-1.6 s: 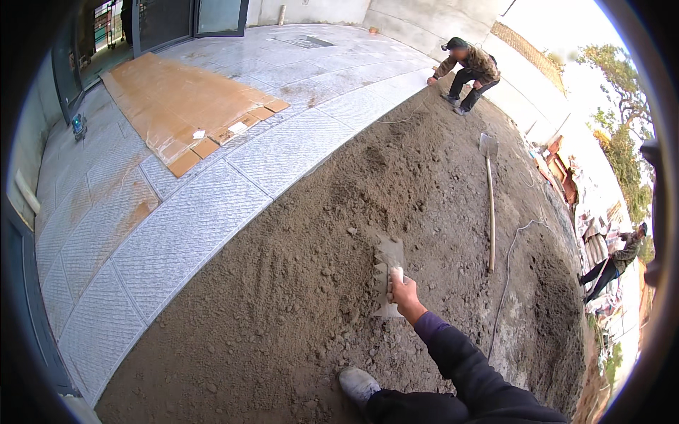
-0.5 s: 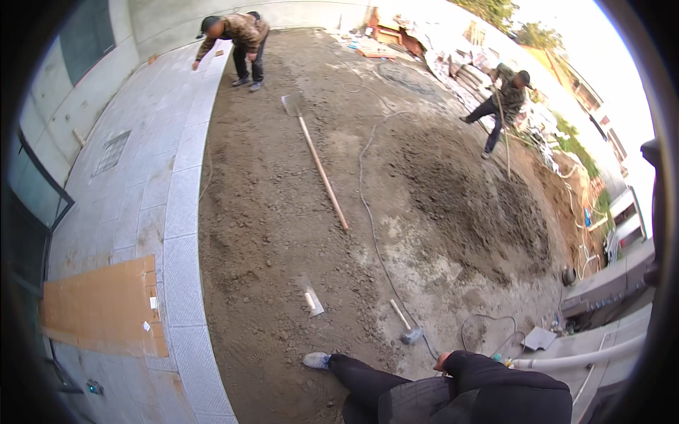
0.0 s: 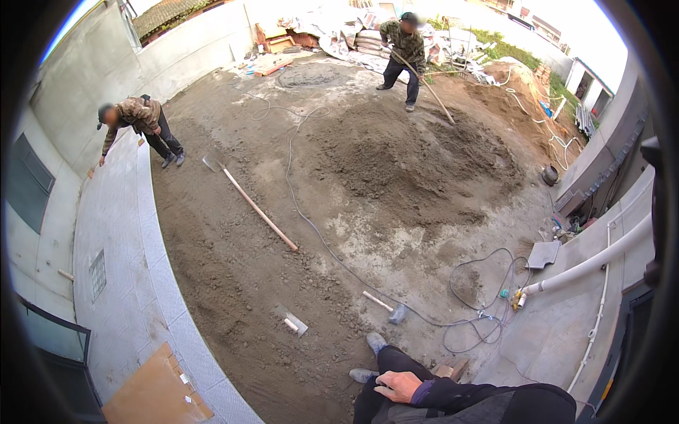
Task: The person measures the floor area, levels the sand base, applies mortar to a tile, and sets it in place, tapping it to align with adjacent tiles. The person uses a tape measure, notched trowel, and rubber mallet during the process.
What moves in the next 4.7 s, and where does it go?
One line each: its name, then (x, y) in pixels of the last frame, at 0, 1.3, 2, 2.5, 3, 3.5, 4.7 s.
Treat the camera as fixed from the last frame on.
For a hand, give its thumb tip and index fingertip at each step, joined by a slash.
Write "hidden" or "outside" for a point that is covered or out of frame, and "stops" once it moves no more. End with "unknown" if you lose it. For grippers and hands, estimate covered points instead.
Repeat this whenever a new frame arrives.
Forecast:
left hand: (323, 387)/(329, 390) (299, 288)/(303, 291) (262, 168)/(263, 170) (249, 125)/(249, 128) (238, 102)/(239, 104) (242, 84)/(243, 87) (251, 58)/(251, 61)
right hand: (375, 386)/(377, 380) (420, 242)/(426, 246) (354, 154)/(360, 159) (304, 106)/(308, 109) (289, 83)/(294, 85) (283, 69)/(283, 71) (272, 37)/(272, 39)

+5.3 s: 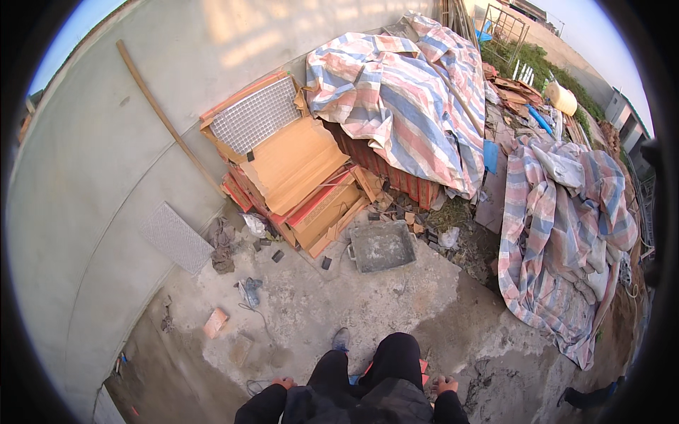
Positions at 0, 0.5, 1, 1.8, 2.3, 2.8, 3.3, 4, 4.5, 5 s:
empty red and brown tile carton: (321, 199) (321, 199) (321, 199) (334, 199) (333, 171) (351, 110) (466, 43) hidden hidden hidden
left hand: (293, 378)/(293, 382) (320, 333)/(318, 338) (314, 251)/(297, 246) (320, 237)/(308, 224) (295, 222)/(294, 212) (280, 111)/(283, 84) (253, 166)/(241, 161) (210, 138)/(208, 141) stops
right hand: (440, 376)/(436, 379) (444, 297)/(443, 300) (438, 258)/(439, 264) (470, 289)/(474, 296) (369, 196)/(364, 180) (411, 83)/(413, 78) (392, 70)/(395, 63) (289, 91)/(294, 93) (288, 85)/(292, 85) (308, 78)/(304, 85)

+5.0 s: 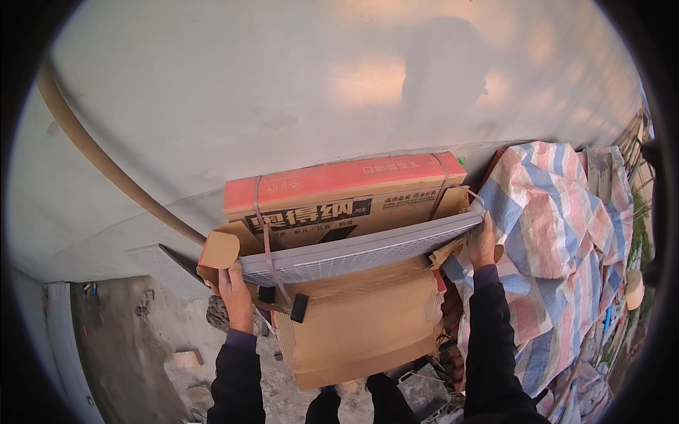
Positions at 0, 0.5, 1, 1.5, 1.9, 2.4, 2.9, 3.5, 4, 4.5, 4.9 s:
torn-open cardboard tile packaging: (359, 318) (359, 322) (358, 349) (339, 374) (339, 374) (339, 374) hidden hidden hidden hidden hidden
grey grid-backed tiles: (359, 252) (354, 269) (356, 336) outside outside outside outside outside outside outside outside
left hand: (230, 264)/(234, 254) (219, 278)/(244, 279) (210, 345)/(233, 350) outside outside outside outside outside outside outside outside
right hand: (489, 214)/(470, 211) (499, 216)/(485, 226) (528, 255)/(518, 268) (498, 340)/(493, 352) (316, 405)/(333, 417) outside outside outside outside outside outside

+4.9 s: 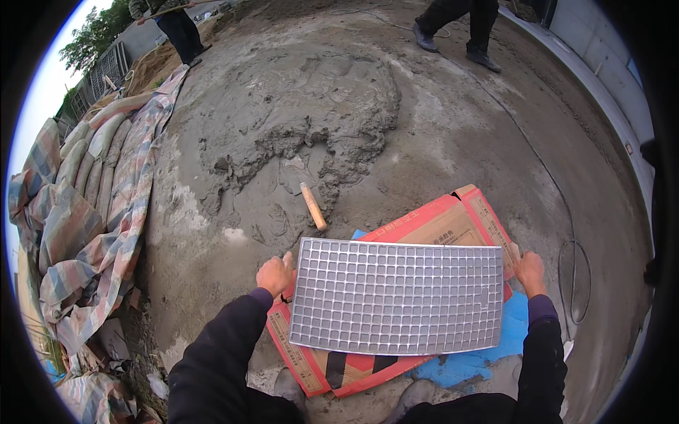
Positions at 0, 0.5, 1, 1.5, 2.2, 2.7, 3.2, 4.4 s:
wooden-handled mortar trowel: (304, 189) (304, 189) (303, 180) (354, 208) (348, 166) (333, 167) (258, 212) (394, 280)
left hand: (291, 256)/(283, 269) outside/(310, 409) (194, 364)/(219, 379) (190, 309)/(200, 327) (199, 358)/(212, 378) (199, 337)/(214, 359) (183, 348)/(194, 366) (209, 351)/(221, 381)
right hand: (507, 246)/(519, 258) (321, 213)/(335, 213) (315, 203)/(329, 200) (372, 239)/(383, 242) (353, 191)/(361, 196) (355, 199)/(358, 191) (272, 241)/(282, 241) (421, 314)/(437, 309)

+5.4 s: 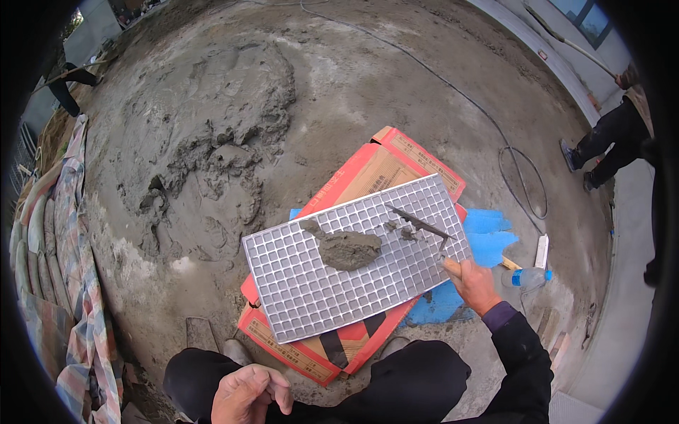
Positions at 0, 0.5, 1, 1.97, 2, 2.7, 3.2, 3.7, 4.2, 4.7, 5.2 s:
wooden-handled mortar trowel: (437, 240) (222, 244) (152, 240) (369, 257) (382, 256) (424, 260) (419, 260) (434, 241) (452, 229) (474, 217) (428, 244)
left hand: (258, 371)/(286, 382) (180, 386)/(204, 402) (123, 361)/(136, 374) (195, 355)/(218, 374) (203, 353)/(228, 370) (326, 362)/(343, 373) (321, 332)/(333, 342) (317, 314)/(325, 325) (311, 302)/(318, 311) (337, 314)/(344, 324) (337, 335)/(342, 345)
right hand: (457, 276)/(464, 271) (241, 272)/(262, 273) (153, 252)/(163, 262) (411, 272)/(426, 263) (426, 272)/(438, 264) (457, 289)/(466, 279) (432, 309)/(448, 304) (444, 276)/(458, 279) (463, 257)/(474, 259) (486, 234)/(487, 255) (446, 265)/(463, 271)

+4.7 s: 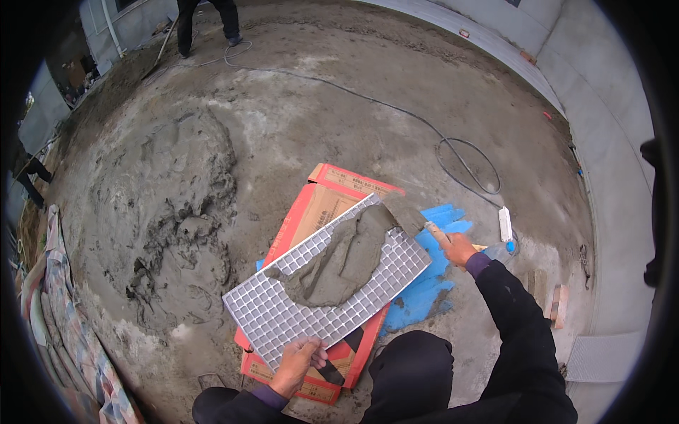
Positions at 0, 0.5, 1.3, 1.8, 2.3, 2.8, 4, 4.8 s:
wooden-handled mortar trowel: (418, 220) (379, 260) (363, 274) (322, 295) (362, 295) (324, 305) (396, 273) (423, 282)
left hand: (315, 340)/(325, 347) (323, 357)/(331, 365) (357, 393)/(363, 401) (369, 397)/(372, 404) (384, 416)/(382, 420) outside outside (355, 416)/outside
right hand: (433, 233)/(443, 250) (399, 273)/(420, 273) (366, 302)/(382, 303) (341, 315)/(358, 317) (368, 311)/(371, 334) (331, 335)/(348, 341) (400, 299)/(417, 302) (431, 313)/(438, 314)

